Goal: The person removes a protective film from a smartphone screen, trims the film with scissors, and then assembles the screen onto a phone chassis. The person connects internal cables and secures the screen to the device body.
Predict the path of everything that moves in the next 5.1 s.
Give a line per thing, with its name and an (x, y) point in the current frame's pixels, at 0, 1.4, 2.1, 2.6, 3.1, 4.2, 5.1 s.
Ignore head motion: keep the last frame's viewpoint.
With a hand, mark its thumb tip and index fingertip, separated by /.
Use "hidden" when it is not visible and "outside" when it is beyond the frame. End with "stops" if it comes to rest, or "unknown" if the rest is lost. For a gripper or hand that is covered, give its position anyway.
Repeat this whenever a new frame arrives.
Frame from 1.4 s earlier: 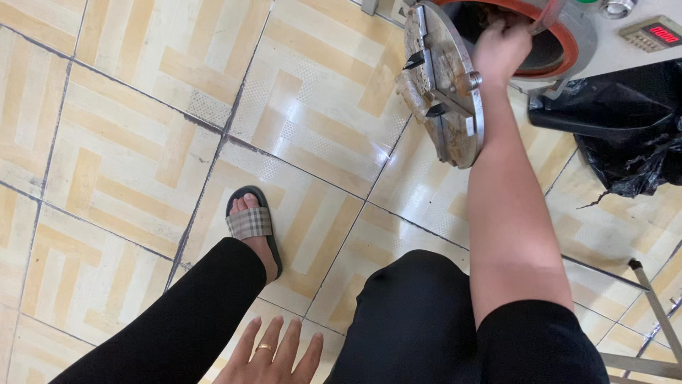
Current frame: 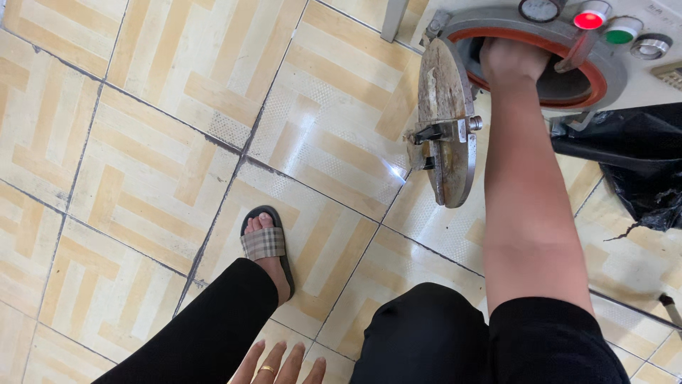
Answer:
black smartphone screen: hidden (518, 207) (657, 313) (649, 346) outside outside outside
clear protective film: hidden hidden outside outside outside (627, 377) outside
left hand: outside/(328, 355) outside/(358, 361) outside outside outside outside unknown
right hand: (490, 30)/(506, 10) (542, 248)/(576, 250) outside outside outside outside outside

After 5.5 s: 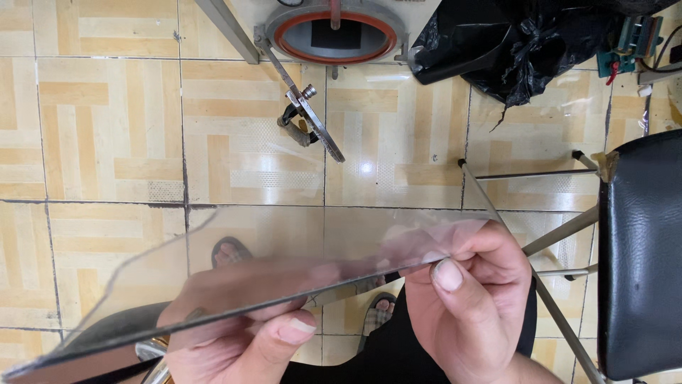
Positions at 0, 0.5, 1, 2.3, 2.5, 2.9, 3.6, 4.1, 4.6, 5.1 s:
black smartphone screen: (234, 318) (258, 314) (239, 315) (264, 276) (263, 287) (256, 306) (268, 227) (258, 245) (258, 292) (258, 308)
clear protective film: (272, 256) (290, 257) (281, 258) (298, 198) (296, 211) (293, 234) (332, 169) (307, 177) (289, 216) (289, 229)
left hand: (303, 324)/(323, 279) (304, 316)/(322, 292) (303, 322)/(324, 282) (306, 306)/(302, 287) (306, 316)/(301, 303) (311, 316)/(313, 347) (282, 273)/(306, 274) (286, 287)/(299, 285) (303, 319)/(303, 306) (306, 326)/(305, 316)
right hand: (443, 276)/(449, 261) (444, 271)/(447, 254) (442, 269)/(444, 262) (443, 270)/(435, 250) (445, 274)/(434, 254) (447, 279)/(441, 265) (416, 264)/(420, 237) (421, 265)/(423, 245) (445, 282)/(444, 262) (446, 290)/(441, 269)

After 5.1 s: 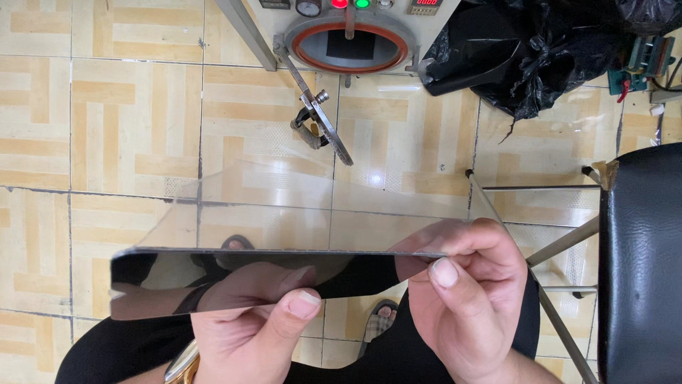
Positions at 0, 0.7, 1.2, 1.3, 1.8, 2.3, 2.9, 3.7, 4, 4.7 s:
black smartphone screen: (266, 281) (277, 256) (299, 188) (299, 182) (295, 155) (397, 224) hidden hidden hidden hidden
clear protective film: (298, 211) (312, 185) (343, 132) (344, 125) (342, 94) (567, 127) hidden hidden hidden hidden
left hand: (309, 301)/(308, 294) (303, 289)/(311, 275) (308, 228)/(298, 279) (304, 224)/(302, 269) (279, 202)/(275, 237) (357, 260)/(297, 368) unknown
right hand: (442, 273)/(438, 256) (446, 269)/(434, 242) (450, 235)/(420, 210) (440, 231)/(420, 199) (381, 205)/(378, 193) (399, 309)/(384, 295) unknown

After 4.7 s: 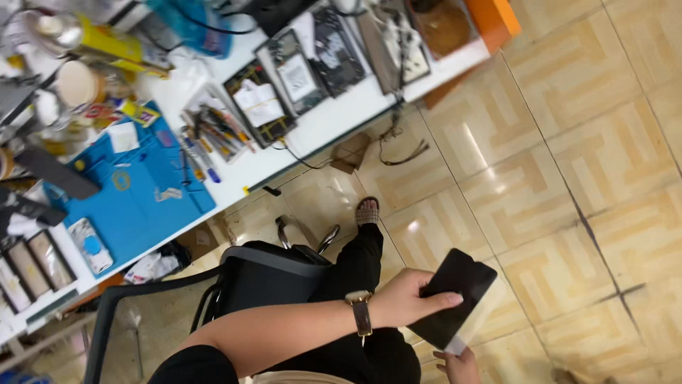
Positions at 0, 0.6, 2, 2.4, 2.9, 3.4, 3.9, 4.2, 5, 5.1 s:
black smartphone screen: (452, 299) (433, 283) (123, 284) (122, 281) (104, 282) (102, 268) (118, 278) (134, 278) (136, 278) (141, 279)
clear protective film: (478, 317) hidden (131, 277) (124, 274) (113, 267) (118, 263) (134, 267) (155, 270) stops
gold-handled scissors: hidden hidden outside outside (125, 104) (230, 301) (188, 310) (193, 306) (205, 302) (201, 305)
left hand: (458, 304)/(445, 313) (430, 288)/(429, 287) (118, 288)/(132, 272) (112, 284)/(133, 274) (99, 284)/(111, 286) (100, 274)/(108, 283) (119, 284)/(129, 286) (138, 284)/(145, 292) (140, 283)/(146, 289) (145, 283)/(148, 294)
right hand: (448, 354)/(445, 348) (504, 323)/(506, 313) (138, 190)/(134, 172) outside (199, 119)/(198, 130) (226, 323)/(234, 291) (180, 337)/(194, 306) (185, 332)/(199, 302) (197, 324)/(211, 307) (193, 328)/(206, 308)

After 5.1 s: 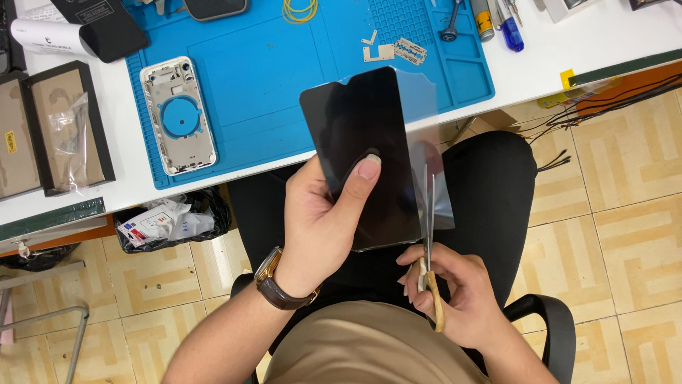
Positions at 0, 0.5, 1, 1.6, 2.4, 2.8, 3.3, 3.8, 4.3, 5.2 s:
black smartphone screen: (361, 160) (364, 163) (353, 158) (347, 157) (357, 162) (355, 162) (365, 171) (378, 179) (386, 189) (399, 208)
clear protective film: (425, 149) (429, 156) (421, 146) (411, 141) (417, 152) (418, 152) (426, 161) (438, 170) (448, 180) (460, 196)
gold-handled scissors: (429, 256) (426, 266) (422, 261) (420, 252) (417, 264) (416, 262) (419, 259) (424, 254) (426, 253) (436, 247)
left hand: (372, 169)/(356, 199) (372, 171)/(349, 204) (365, 171)/(365, 179) (361, 171)/(357, 187) (363, 168)/(354, 194) (364, 169)/(356, 190) (372, 178)/(346, 208) (382, 186)/(373, 203) (391, 194)/(370, 218) (402, 213)/(372, 238)
right hand: (414, 301)/(401, 270) (421, 318)/(395, 275) (410, 306)/(394, 264) (408, 296)/(401, 269) (410, 311)/(391, 277) (403, 307)/(394, 279) (408, 304)/(395, 279) (413, 302)/(402, 277) (421, 303)/(408, 258) (432, 299)/(421, 283)

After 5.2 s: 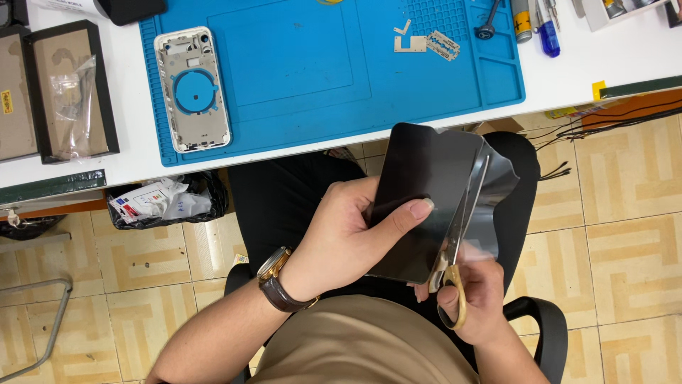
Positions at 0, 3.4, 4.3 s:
black smartphone screen: (422, 205) (226, 179) (344, 172)
left hand: (425, 209)/(390, 233) (230, 185)/(219, 213) (350, 189)/(332, 210)
right hand: (446, 299)/(431, 282) outside (390, 131)/(413, 100)

